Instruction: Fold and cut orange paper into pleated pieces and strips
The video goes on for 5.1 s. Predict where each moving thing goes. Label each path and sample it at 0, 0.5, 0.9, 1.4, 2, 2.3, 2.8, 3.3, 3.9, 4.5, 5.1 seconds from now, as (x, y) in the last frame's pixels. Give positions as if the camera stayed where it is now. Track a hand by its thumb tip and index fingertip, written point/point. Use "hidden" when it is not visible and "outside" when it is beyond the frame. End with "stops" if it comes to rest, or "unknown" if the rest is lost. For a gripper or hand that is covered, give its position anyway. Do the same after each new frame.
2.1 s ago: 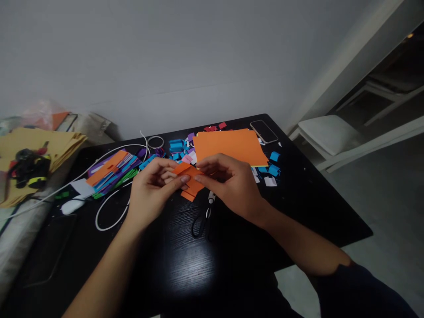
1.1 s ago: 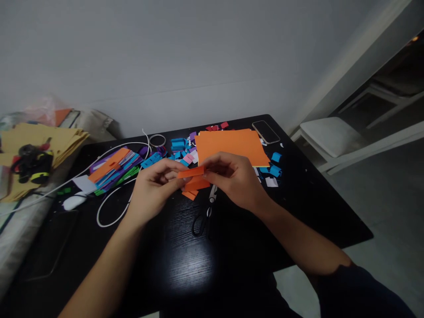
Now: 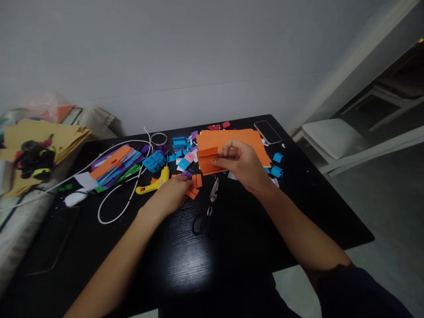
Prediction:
pleated orange paper piece: (209, 161) (207, 157) (201, 165) (199, 164) (196, 165) (197, 165) (197, 168) (196, 170) (197, 176) (210, 160) (208, 160)
small orange paper strip: (192, 193) (192, 179) (193, 164) (193, 164) (195, 164) (196, 164) hidden hidden hidden hidden hidden
small orange paper strip: (197, 180) (197, 180) (197, 180) (197, 180) (197, 180) (197, 180) (197, 180) (197, 180) (192, 180) (190, 179) (183, 163)
left hand: (183, 193)/(192, 192) (188, 191)/(190, 192) (187, 176)/(199, 169) (192, 178)/(201, 169) (193, 177)/(202, 169) (195, 179)/(202, 172) (187, 169)/(184, 176) (190, 170)/(187, 158) (196, 176)/(188, 171) (195, 183)/(195, 180) (177, 165)/(173, 167)
right hand: (210, 161)/(226, 155) (210, 160)/(212, 153) (203, 165)/(201, 160) (207, 165)/(200, 159) (202, 167)/(205, 155) (203, 167)/(205, 155) (206, 170)/(205, 158) (204, 173)/(203, 161) (200, 176)/(201, 166) (214, 161)/(214, 153) (212, 161)/(218, 151)

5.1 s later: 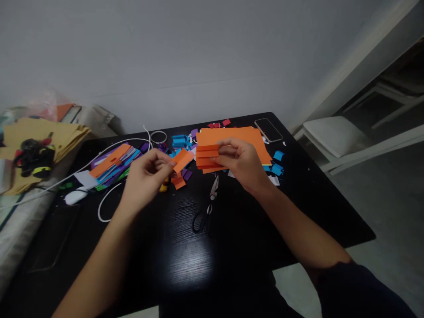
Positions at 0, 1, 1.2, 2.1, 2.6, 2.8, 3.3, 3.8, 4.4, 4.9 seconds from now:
pleated orange paper piece: (208, 157) (199, 161) (198, 162) (190, 168) (186, 171) (187, 169) (186, 171) (190, 179) stops
small orange paper strip: (182, 161) (182, 172) (185, 172) (187, 167) hidden hidden hidden hidden hidden hidden
left hand: (176, 163)/(172, 165) (181, 168)/(178, 165) (186, 169)/(180, 165) (187, 170)/(179, 166) (189, 165)/(176, 169) (186, 163)/(175, 169) (187, 163)/(173, 164) (194, 173)/(187, 171) (188, 181)/(188, 178) (188, 181)/(187, 176)
right hand: (212, 158)/(218, 149) (206, 164)/(213, 160) (204, 164)/(210, 160) (197, 170)/(196, 163) (194, 179)/(193, 162) (196, 170)/(196, 162) (198, 170)/(200, 157) (198, 177)/(200, 166) (200, 181)/(199, 170) (203, 178)/(199, 170)

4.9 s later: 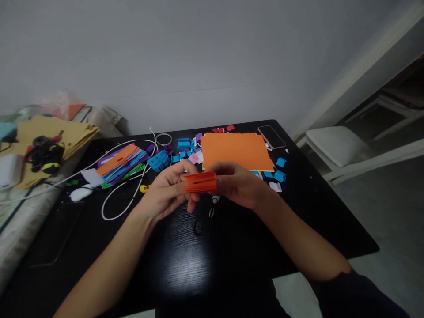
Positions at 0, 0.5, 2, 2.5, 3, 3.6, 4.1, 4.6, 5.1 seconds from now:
pleated orange paper piece: (201, 183) (207, 184) (181, 143) stops
black-handled scissors: (211, 213) (211, 213) (211, 213) (211, 213) (211, 213) (211, 213) (211, 208) (212, 209) (200, 215)
left hand: (195, 182)/(193, 178) (199, 185)/(203, 182) unknown
right hand: (210, 180)/(206, 173) (210, 182)/(209, 178) (184, 139)/(187, 136) (191, 147)/(189, 138) (191, 147)/(186, 136) (220, 179)/(215, 156) (221, 171)/(219, 163) unknown

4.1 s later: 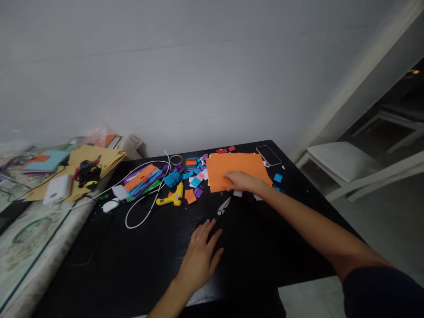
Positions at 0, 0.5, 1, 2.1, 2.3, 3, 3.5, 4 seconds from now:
large orange paper sheet: (237, 171) (236, 170) (235, 168) (204, 167) (206, 167) (205, 181) (198, 175) (203, 167)
black-handled scissors: (216, 217) (216, 215) (205, 213) stops
left hand: (217, 247)/(223, 231) (215, 244)/(222, 231) (214, 245)/(222, 232) (183, 166)/(187, 161) (183, 168)/(185, 160) (184, 178)/(185, 175) (173, 174)/(172, 173) (175, 176)/(188, 172)

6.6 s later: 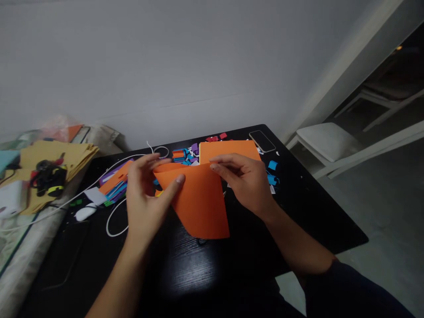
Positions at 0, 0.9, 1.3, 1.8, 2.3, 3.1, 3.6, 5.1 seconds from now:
large orange paper sheet: (199, 198) (204, 207) (203, 203) (203, 201) (205, 203) (203, 201) (205, 205) (204, 201)
left hand: (182, 177)/(167, 159) (187, 190)/(193, 180) (189, 192)/(194, 179) (190, 191)/(194, 180) (190, 191)/(194, 180) (188, 190)/(193, 179) (189, 192)/(196, 180) (188, 194)/(195, 183)
right hand: (210, 166)/(208, 162) (198, 183)/(199, 178) (199, 184)/(199, 178) (200, 182)/(199, 178) (202, 181)/(199, 178) stops

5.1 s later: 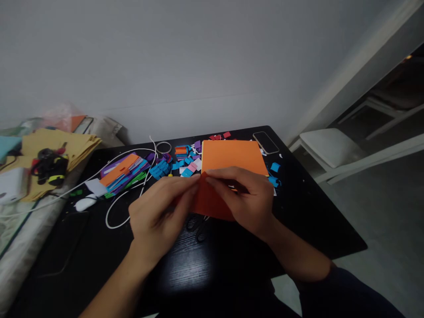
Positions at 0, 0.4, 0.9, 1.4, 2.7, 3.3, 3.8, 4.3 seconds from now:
large orange paper sheet: (209, 198) (210, 200) (210, 201) (210, 201) (211, 202) (211, 198) (213, 192) (211, 186)
left hand: (192, 190)/(202, 179) (192, 190)/(200, 179) (192, 191)/(202, 179) (192, 190)/(201, 178) (192, 192)/(203, 180) (191, 189)/(193, 171) (183, 175)/(180, 170) (168, 167)/(174, 171)
right hand: (209, 180)/(205, 174) (208, 180)/(205, 173) (208, 179)/(206, 173) (207, 180)/(206, 173) (208, 181)/(206, 175) (214, 174)/(213, 169) (235, 154)/(239, 147) (237, 149)/(241, 142)

